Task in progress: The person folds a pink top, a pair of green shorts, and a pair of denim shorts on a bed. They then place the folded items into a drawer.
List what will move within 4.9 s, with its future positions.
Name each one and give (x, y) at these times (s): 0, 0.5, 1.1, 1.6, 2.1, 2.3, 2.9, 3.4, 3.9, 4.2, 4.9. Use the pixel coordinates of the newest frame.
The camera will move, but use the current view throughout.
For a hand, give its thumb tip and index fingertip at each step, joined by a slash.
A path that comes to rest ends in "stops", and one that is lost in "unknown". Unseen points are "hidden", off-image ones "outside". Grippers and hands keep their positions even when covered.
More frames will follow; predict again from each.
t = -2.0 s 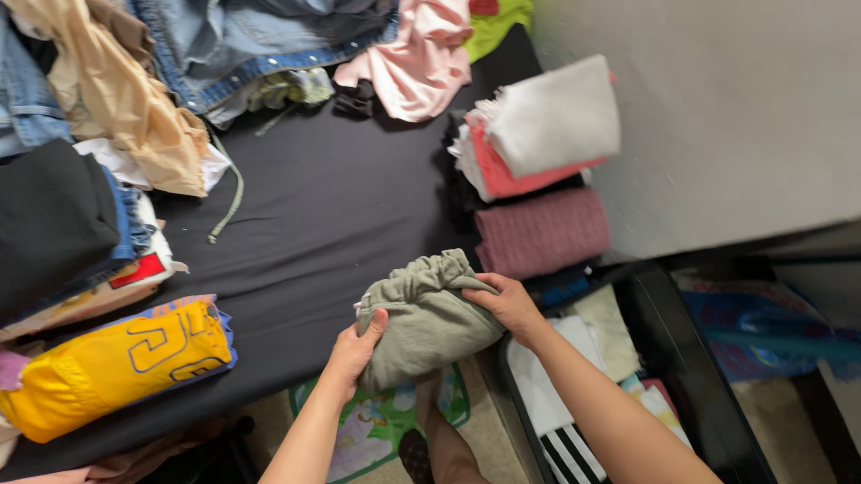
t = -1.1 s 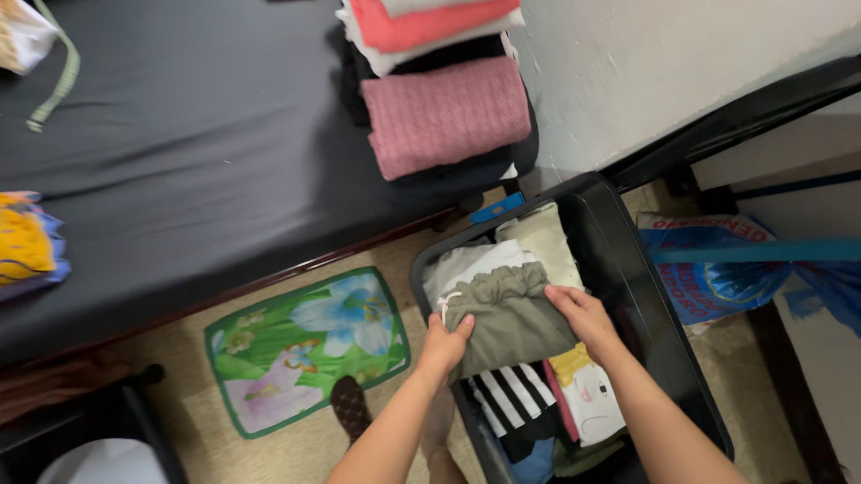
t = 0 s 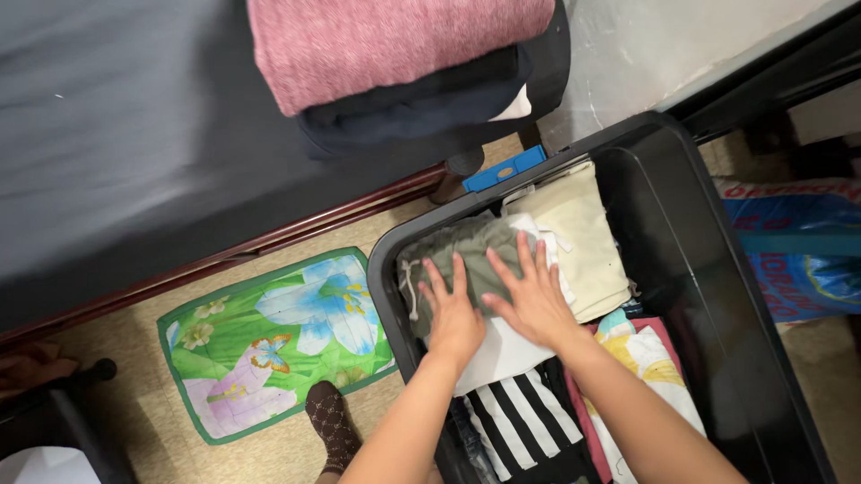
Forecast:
olive green drawstring shorts: (464, 269) (461, 262) (511, 326) stops
left hand: (474, 313)/(453, 254) (473, 295)/(444, 248) (422, 318)/(415, 293) (23, 414)/(40, 361) outside outside outside outside outside outside unknown
right hand: (486, 299)/(488, 252) (475, 288)/(484, 244) (512, 303)/(520, 262) (275, 433)/(321, 319) outside outside/(75, 114) outside outside outside outside outside

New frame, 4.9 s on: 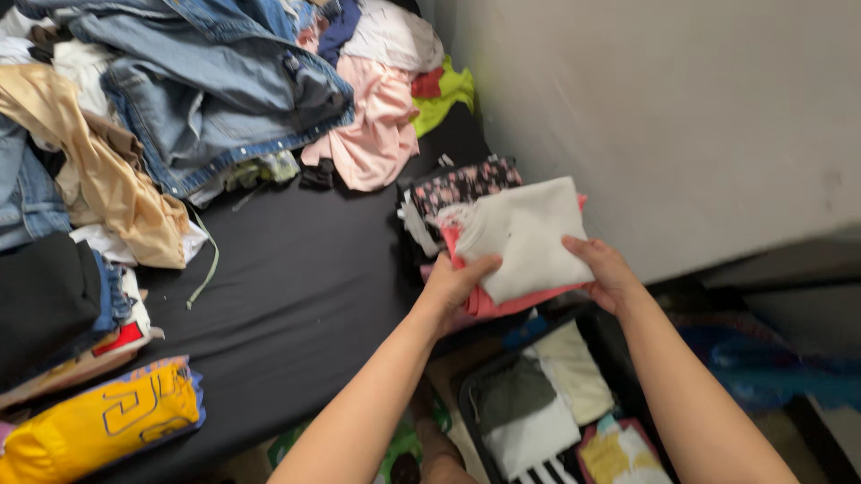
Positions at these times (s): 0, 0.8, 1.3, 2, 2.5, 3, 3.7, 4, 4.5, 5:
folded white and coral clothes: (522, 245) (556, 379) (549, 334) (549, 356) stops
folded mauve knit top: (464, 317) (464, 317) (464, 317) (464, 317) (464, 317) (473, 280) (580, 244) (596, 280) (546, 256) (493, 306)
folded black and navy clothes: (478, 309) (478, 309) (478, 309) (478, 309) (478, 309) (478, 309) (468, 269) (477, 273) (424, 325) (396, 356)
left hand: (497, 259)/(494, 246) (528, 399)/(516, 387) (523, 356)/(508, 351) (479, 372)/(474, 365) (418, 376)/(415, 368) (410, 355)/(406, 347) (456, 293)/(419, 297) (462, 294)/(455, 294) (405, 351)/(409, 341) (380, 396)/(389, 380)
right hand: (567, 237)/(560, 241) (590, 376)/(599, 368) (535, 349)/(548, 324) (529, 352)/(534, 338) (499, 319)/(501, 309) (495, 273)/(504, 283) (640, 244)/(638, 235) (643, 272)/(644, 268) (589, 248)/(589, 241) (498, 301)/(496, 299)

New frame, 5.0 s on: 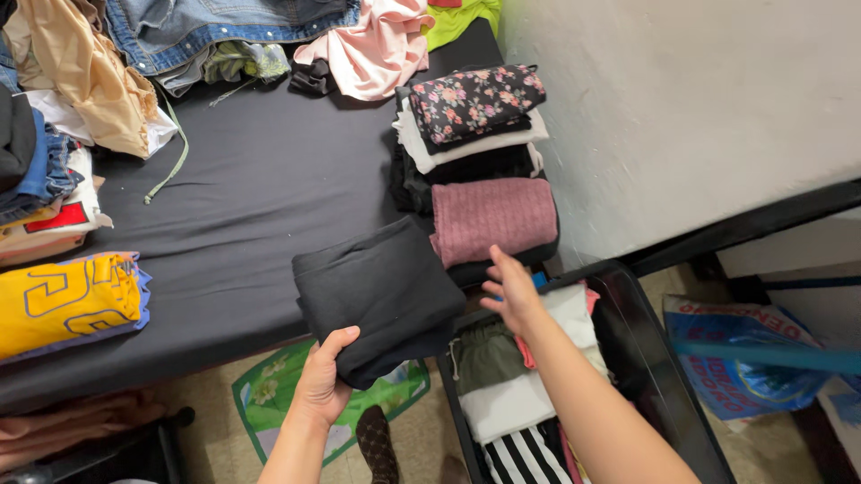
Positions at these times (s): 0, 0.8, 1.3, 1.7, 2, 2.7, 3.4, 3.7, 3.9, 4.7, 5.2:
folded black and navy clothes: (378, 298) (523, 372) (554, 426) (568, 463) (551, 475) (556, 475) (556, 475) (556, 475) hidden hidden hidden
left hand: (352, 329)/(365, 317) (485, 447)/(483, 418) (531, 483)/(513, 447) outside/(532, 481) outside/(506, 480) (527, 451)/(515, 436) (360, 448)/(353, 420) (283, 459)/(280, 425) (249, 451)/(252, 417) (147, 372)/(155, 354) (55, 295)/(70, 284)
right hand: (500, 252)/(497, 258) (628, 371)/(564, 374) (598, 448)/(584, 429) (601, 459)/(592, 441) (585, 458)/(596, 428) (576, 432)/(572, 410) (581, 396)/(574, 368) (556, 385)/(549, 352) (512, 349)/(509, 318) (319, 253)/(329, 240) (199, 227)/(224, 218)

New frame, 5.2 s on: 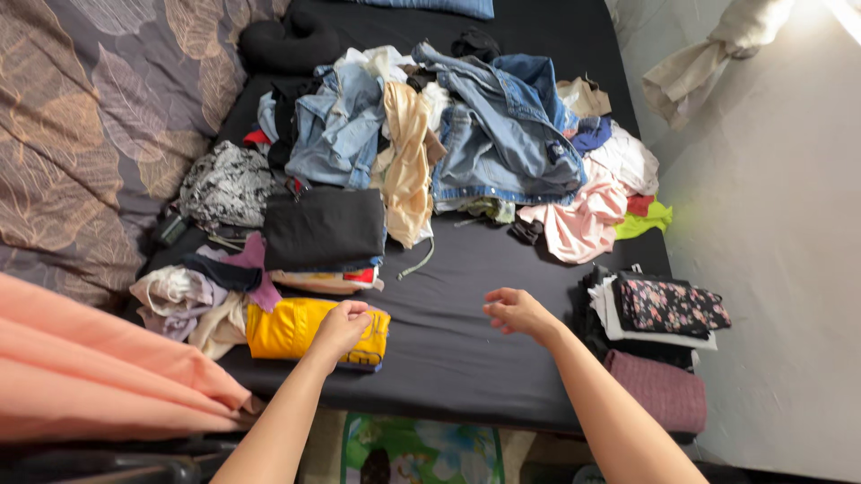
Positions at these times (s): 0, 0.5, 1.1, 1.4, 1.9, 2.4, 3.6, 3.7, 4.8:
light blue denim shorts: (336, 130) (336, 130) (336, 130) (336, 130) (342, 112) (465, 57) (610, 251) (591, 261) (513, 235)
left hand: (371, 315)/(369, 308) (398, 271)/(398, 265) (352, 229)/(352, 224) (357, 196)/(356, 190) (369, 164)/(357, 161) (422, 56)/(442, 66) (555, 193)/(582, 208) (537, 185)/(554, 200) (498, 190)/(522, 212)
right hand: (488, 307)/(487, 301) (514, 272)/(513, 271) (477, 211)/(474, 211) (475, 185)/(475, 182) (453, 202)/(455, 203) (480, 143)/(488, 142) (600, 236)/(585, 226) (601, 225)/(581, 230) (539, 233)/(538, 228)

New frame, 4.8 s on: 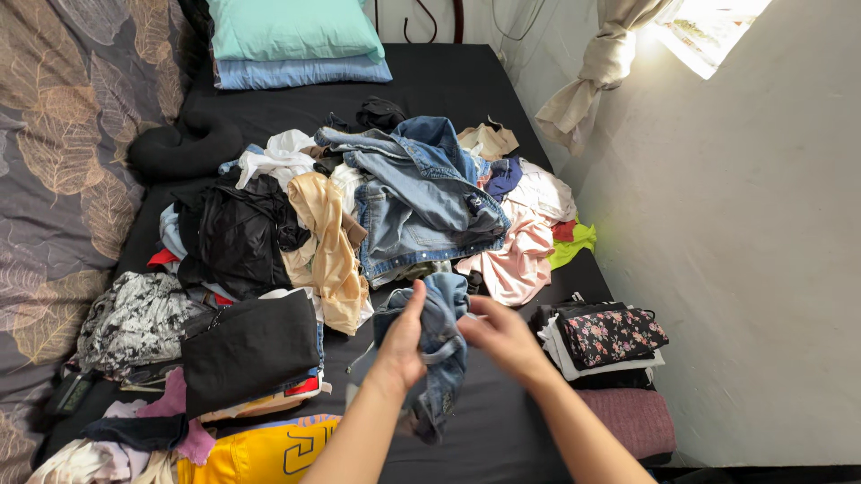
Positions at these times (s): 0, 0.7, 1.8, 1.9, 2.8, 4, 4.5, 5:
light blue denim shorts: (430, 347) (488, 331) (493, 383) (501, 375) (525, 329) (503, 337) (517, 327) (534, 322)
left hand: (417, 280)/(448, 293) (401, 334)/(404, 338) (445, 291)/(486, 310) (430, 287)/(488, 304) (456, 373)/(453, 349) (452, 293)/(461, 299) (438, 290)/(414, 293) (462, 292)/(446, 288)
right hand: (468, 313)/(469, 302) (528, 259)/(524, 251) (514, 333)/(522, 308) (515, 332)/(512, 313) (587, 247)/(577, 257) (569, 275)/(566, 287) (602, 274)/(601, 257) (623, 267)/(613, 240)

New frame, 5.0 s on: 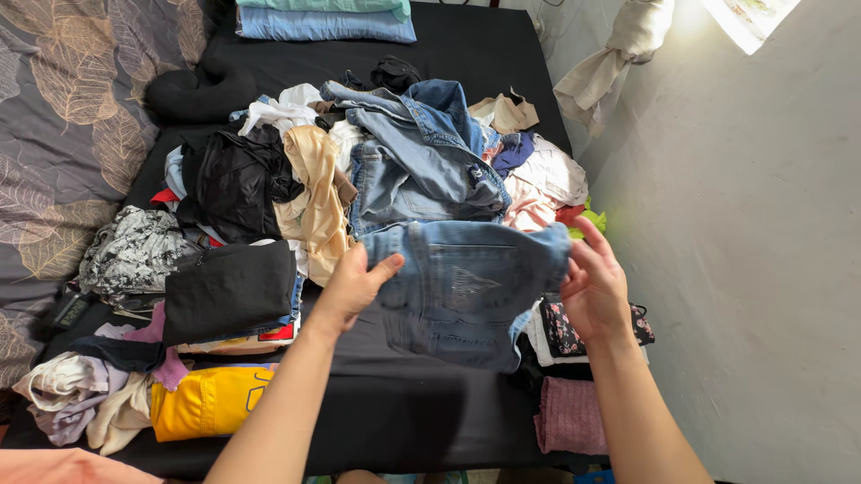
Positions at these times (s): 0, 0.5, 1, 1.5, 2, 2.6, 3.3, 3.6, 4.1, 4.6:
light blue denim shorts: (461, 289) (443, 275) (413, 276) (383, 327) (400, 306) (399, 278) (408, 285) (407, 306) (411, 309) (380, 291)
left hand: (405, 254)/(395, 248) (378, 219)/(373, 209) (420, 198)/(457, 225) (399, 217)/(418, 256) (360, 313)/(375, 298) (300, 270)/(301, 244) (313, 352)/(321, 319) (346, 368)/(338, 359) (349, 362)/(342, 360) (341, 352)/(352, 351)
right hand: (578, 246)/(577, 219) (552, 267)/(549, 297) (424, 281)/(450, 200) (397, 250)/(392, 225) (434, 222)/(432, 203) (534, 265)/(534, 251) (511, 323)/(506, 313) (491, 337)/(501, 333) (484, 326)/(499, 332) (365, 320)/(370, 298)

